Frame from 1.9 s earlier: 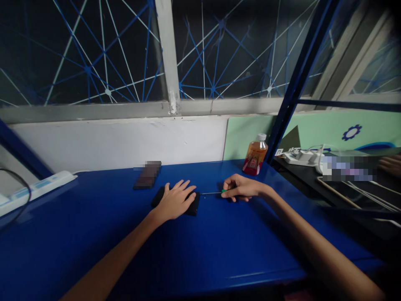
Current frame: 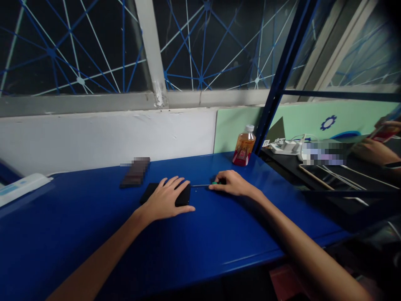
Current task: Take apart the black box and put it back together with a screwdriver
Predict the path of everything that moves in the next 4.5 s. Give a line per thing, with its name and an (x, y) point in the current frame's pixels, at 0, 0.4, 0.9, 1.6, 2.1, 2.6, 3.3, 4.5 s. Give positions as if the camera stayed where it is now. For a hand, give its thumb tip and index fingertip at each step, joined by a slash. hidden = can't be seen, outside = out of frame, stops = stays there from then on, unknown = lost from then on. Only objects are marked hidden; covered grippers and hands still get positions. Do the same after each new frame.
green-handled screwdriver: (214, 184) (213, 186) (213, 185) (214, 185) (215, 186) (214, 186) (216, 184) (223, 173)
left hand: (192, 209)/(191, 182) (192, 208)/(191, 182) (192, 208)/(191, 181) (192, 209)/(190, 182) (193, 209)/(191, 182) (193, 209)/(193, 182) (200, 214)/(199, 188) (194, 206)/(194, 179)
right hand: (209, 188)/(218, 188) (208, 188)/(217, 187) (208, 191)/(216, 187) (210, 193)/(217, 186) (212, 193)/(218, 187) (211, 190)/(217, 185) (214, 190)/(220, 184) (219, 177)/(226, 177)

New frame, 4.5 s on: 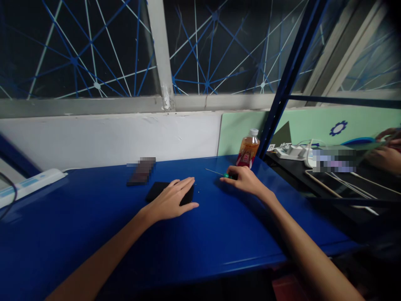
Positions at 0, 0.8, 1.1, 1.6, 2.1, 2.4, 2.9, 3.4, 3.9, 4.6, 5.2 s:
green-handled screwdriver: (226, 176) (216, 195) (215, 195) (215, 195) (215, 195) (215, 195) (218, 194) (218, 193) (218, 193) (218, 195) (218, 197)
right hand: (222, 179)/(229, 179) (215, 196)/(224, 201) (214, 196)/(223, 201) (216, 196)/(224, 201) (216, 196)/(223, 202) (215, 196)/(223, 202) (213, 199)/(222, 203) (212, 199)/(222, 202) (212, 198)/(221, 202) (216, 203)/(221, 196) (215, 203)/(223, 201)

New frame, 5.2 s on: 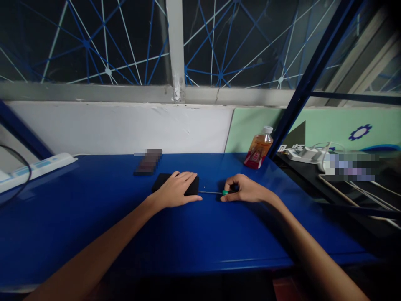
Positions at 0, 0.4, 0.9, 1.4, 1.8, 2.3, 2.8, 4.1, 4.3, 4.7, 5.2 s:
green-handled screwdriver: (224, 193) (222, 190) (225, 192) (225, 192) (223, 190) (225, 193) (224, 192) (225, 192) (225, 190) (225, 190) (228, 184)
right hand: (222, 199)/(229, 197) (221, 191)/(228, 197) (221, 198)/(229, 196) (222, 198)/(232, 197) (222, 191)/(227, 194) (222, 199)/(229, 197) (222, 198)/(229, 195) (222, 200)/(228, 196) (220, 194)/(227, 194) (220, 196)/(227, 192) (222, 189)/(230, 187)

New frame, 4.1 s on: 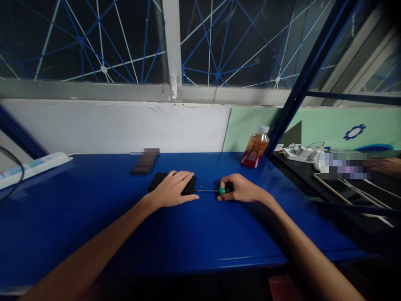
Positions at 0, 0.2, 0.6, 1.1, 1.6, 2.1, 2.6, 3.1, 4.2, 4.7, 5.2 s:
green-handled screwdriver: (222, 191) (222, 189) (221, 190) (225, 183) (225, 182) (223, 184) (228, 174) (226, 175) (224, 176) stops
black box casing: (174, 184) (174, 185) (173, 184) (172, 184) (172, 184) (172, 184) (172, 184) (175, 184) (174, 184) (181, 180) (187, 178)
left hand: (198, 197)/(198, 175) (198, 198)/(197, 175) (198, 197)/(196, 174) (201, 195)/(202, 179) (204, 201)/(206, 184) (201, 185)/(202, 181) (198, 182)/(204, 170) (189, 197)/(195, 174) (180, 193)/(183, 175) (188, 189)/(189, 172) (193, 187)/(193, 170)
right hand: (219, 200)/(225, 195) (217, 193)/(224, 194) (217, 196)/(224, 191) (219, 188)/(227, 187) (219, 186)/(228, 188) (217, 187)/(225, 190) (222, 176)/(230, 180) (227, 179)/(230, 177) (219, 180)/(225, 173) (222, 179)/(225, 175) (222, 180)/(223, 172)

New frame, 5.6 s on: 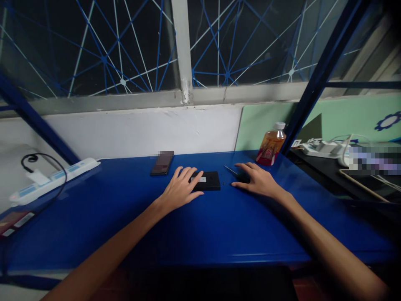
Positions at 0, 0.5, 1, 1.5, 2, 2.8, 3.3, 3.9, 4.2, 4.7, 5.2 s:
black panel with green circuit board: hidden (203, 181) (203, 182) (203, 182) (203, 183) (203, 185) (204, 188) (203, 193) stops
left hand: (204, 192)/(203, 173) (204, 188)/(197, 174) (203, 191)/(195, 178) (202, 191)/(195, 180) (199, 190)/(195, 178) (202, 198)/(195, 178) (202, 207)/(194, 181) (201, 210)/(193, 185) (201, 208)/(193, 186) stops
right hand: (234, 183)/(235, 165) (210, 196)/(210, 172) (211, 204)/(207, 175) (211, 208)/(208, 175) (211, 206)/(208, 174) (211, 205)/(209, 175) (211, 204)/(211, 181) (213, 212)/(213, 184) stops

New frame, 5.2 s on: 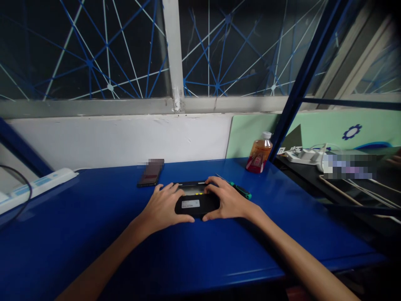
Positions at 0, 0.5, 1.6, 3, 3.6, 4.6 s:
green-handled screwdriver: (237, 188) (237, 188) (237, 188) (237, 188) (237, 188) (233, 173)
black panel with green circuit board: (195, 205) (196, 207) (195, 204) (193, 191) (201, 212) (199, 212)
left hand: (193, 221)/(185, 197) (196, 226)/(183, 203) (189, 224)/(182, 200) (180, 194)/(180, 188) (186, 200)/(190, 202) (186, 201)/(190, 201)
right hand: (206, 224)/(205, 194) (207, 225)/(207, 196) (206, 221)/(206, 191) (211, 190)/(215, 192) (215, 200)/(228, 207) (234, 177)/(237, 179)

